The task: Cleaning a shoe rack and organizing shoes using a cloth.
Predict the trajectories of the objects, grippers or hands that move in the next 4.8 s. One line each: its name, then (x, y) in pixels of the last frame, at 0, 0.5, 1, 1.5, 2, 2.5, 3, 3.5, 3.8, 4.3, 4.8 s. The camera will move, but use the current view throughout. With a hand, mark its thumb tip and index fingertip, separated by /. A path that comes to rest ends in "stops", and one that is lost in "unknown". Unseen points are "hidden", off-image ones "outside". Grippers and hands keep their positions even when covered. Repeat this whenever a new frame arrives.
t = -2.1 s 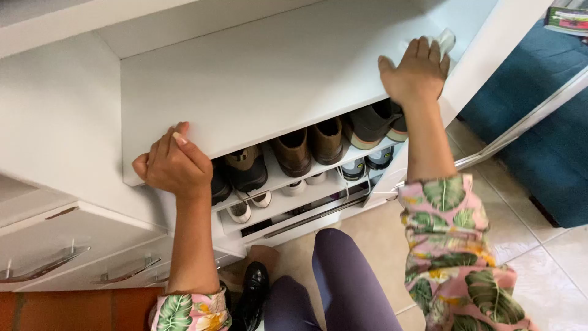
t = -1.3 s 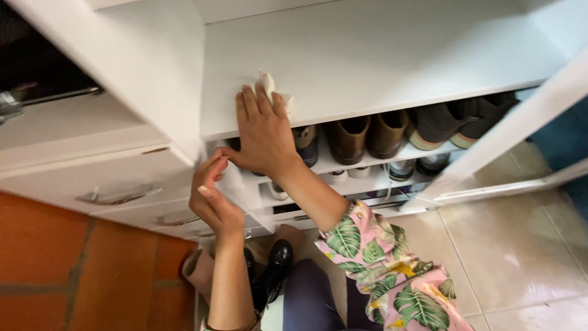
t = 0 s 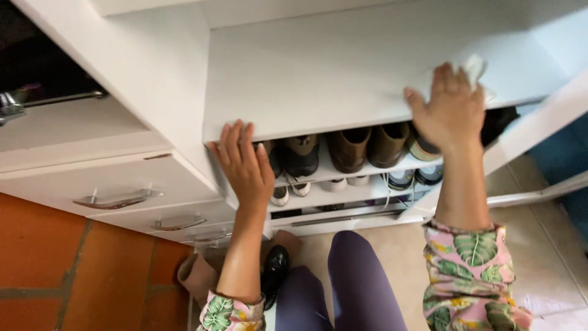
white cloth: (472, 72) (226, 119) (214, 71) (226, 65) (257, 125) (277, 58) (427, 51) (547, 46) (473, 80) (290, 97) (225, 135)
left hand: (260, 145)/(252, 125) (236, 190)/(221, 164) (257, 163)/(241, 143) (253, 153)/(248, 141) (245, 139)/(249, 133) (240, 135)/(245, 129) (237, 140)/(235, 133) (242, 146)/(241, 139) (252, 154)/(253, 141) (225, 204)/(228, 155) (211, 268)/(224, 214)
right hand: (413, 85)/(443, 64) (232, 170)/(236, 128) (221, 111)/(216, 84) (223, 95)/(222, 70) (274, 152)/(260, 119) (269, 94)/(263, 66) (373, 55)/(377, 28) (473, 55)/(515, 40) (400, 96)/(448, 68) (255, 171)/(271, 98) (251, 162)/(217, 134)

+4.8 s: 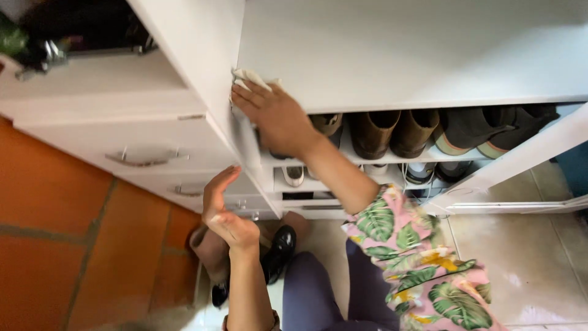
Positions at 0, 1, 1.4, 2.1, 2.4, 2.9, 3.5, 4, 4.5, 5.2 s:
white cloth: (250, 80) (349, 225) (359, 250) stops
shiny black boot: (228, 243) (228, 243) (239, 249) (244, 258) (231, 254) (226, 275) (367, 169) (471, 66) (491, 47) (487, 27)
shiny black boot: (279, 251) (279, 251) (279, 251) (273, 246) (258, 248) (281, 257) (473, 142) (545, 67) (553, 40) (580, 18)
left hand: (219, 216)/(235, 170) (225, 256)/(223, 256) (249, 282)/(239, 263) (243, 277)/(244, 279) (228, 283)/(230, 283) (232, 285)/(218, 279) (365, 188)/(347, 164) (460, 77)/(458, 66) (494, 36)/(513, 11) (470, 101)/(449, 33)
right hand: (266, 127)/(235, 93) (350, 254)/(341, 223) (270, 292)/(261, 274) (282, 267)/(284, 261) (275, 268)/(279, 262) (305, 264)/(309, 244) (510, 172)/(566, 124) (567, 81)/outside outside (512, 83)/outside

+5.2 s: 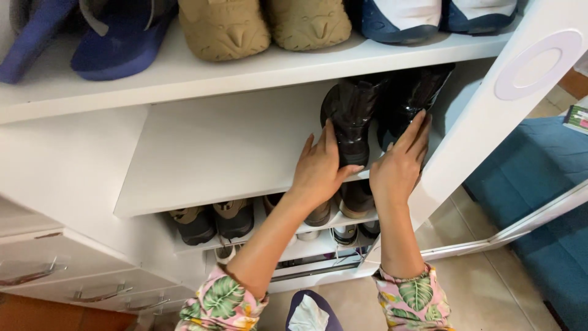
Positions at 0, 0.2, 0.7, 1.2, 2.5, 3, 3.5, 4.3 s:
shiny black boot: (350, 115) (355, 108) (359, 99) (365, 99) hidden hidden hidden hidden
shiny black boot: (409, 103) (407, 99) (410, 89) (414, 88) hidden hidden hidden hidden
left hand: (360, 169)/(327, 120) (370, 159)/(335, 111) (377, 139)/(340, 99) (377, 139)/(345, 101) outside outside outside outside
right hand: (389, 149)/(425, 113) (394, 139)/(431, 101) (397, 124)/(439, 93) (398, 124)/(435, 93) (223, 303)/(218, 284) outside outside outside

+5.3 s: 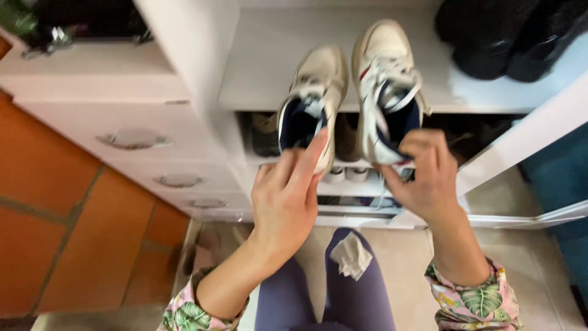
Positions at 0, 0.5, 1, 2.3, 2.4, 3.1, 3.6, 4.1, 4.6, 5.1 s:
white sneaker with red tab: (311, 106) (402, 22) (398, 22) (402, 24) (403, 24) outside stops
white sneaker with red tab: (390, 92) (460, 32) (445, 31) (448, 21) (448, 20) (441, 20) stops
pink ankle boot: (277, 234) (277, 234) (277, 234) (277, 234) (277, 234) (277, 234) (277, 234) (277, 234) (284, 233) (266, 250)
left hand: (316, 177)/(324, 134) (383, 78)/(401, 27) (386, 67)/(410, 13) (388, 84)/(368, 23) (387, 85)/(369, 25) (342, 121)/(331, 78) (234, 216)/(228, 199) (222, 271)/(202, 265) (218, 278)/(205, 268) (218, 279)/(216, 275)
right hand: (379, 164)/(405, 148) (423, 89)/(451, 56) (426, 78)/(444, 44) (422, 76)/(476, 10) (424, 77)/(469, 12) (439, 72)/(480, 33) (308, 183)/(308, 164) (290, 241)/(289, 225) (297, 236)/(310, 213) (276, 269)/(287, 262)

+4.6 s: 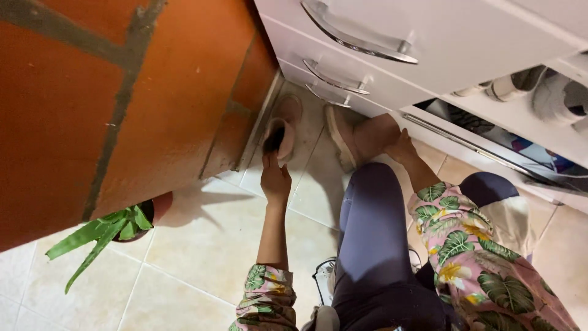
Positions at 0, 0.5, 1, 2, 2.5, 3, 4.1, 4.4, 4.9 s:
pink ankle boot: (280, 133) (286, 133) (305, 173) hidden hidden hidden hidden hidden hidden
pink ankle boot: (364, 136) (345, 152) (351, 159) hidden hidden hidden hidden hidden hidden
left hand: (285, 165)/(273, 147) (279, 162)/(277, 156) (290, 167)/(282, 167) unknown
right hand: (379, 148)/(408, 127) (349, 180)/(362, 177) (384, 177)/(385, 177) unknown

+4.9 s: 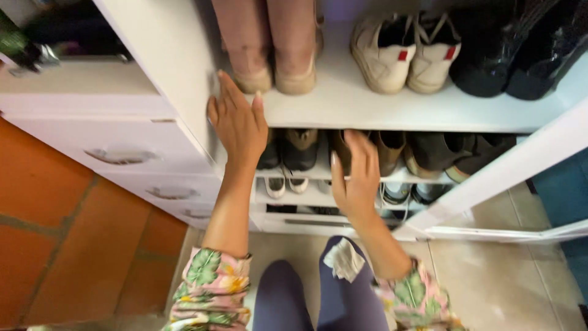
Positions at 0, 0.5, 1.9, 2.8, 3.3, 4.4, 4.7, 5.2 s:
white cloth: (344, 259) (343, 244) (334, 192) (316, 198) (379, 215) (303, 213) (286, 211) (282, 221)
left hand: (258, 95)/(221, 73) (292, 187)/(272, 164) (288, 202)/(290, 170) (288, 194)/(288, 172) (278, 195)/(274, 176) (290, 276)/(290, 264) stops
right hand: (335, 157)/(349, 134) (335, 269)/(345, 237) (339, 204)/(339, 190) (325, 215)/(321, 195) (379, 225)/(388, 215) (297, 222)/(296, 210) (278, 224)/(277, 210) (280, 233)/(274, 224)

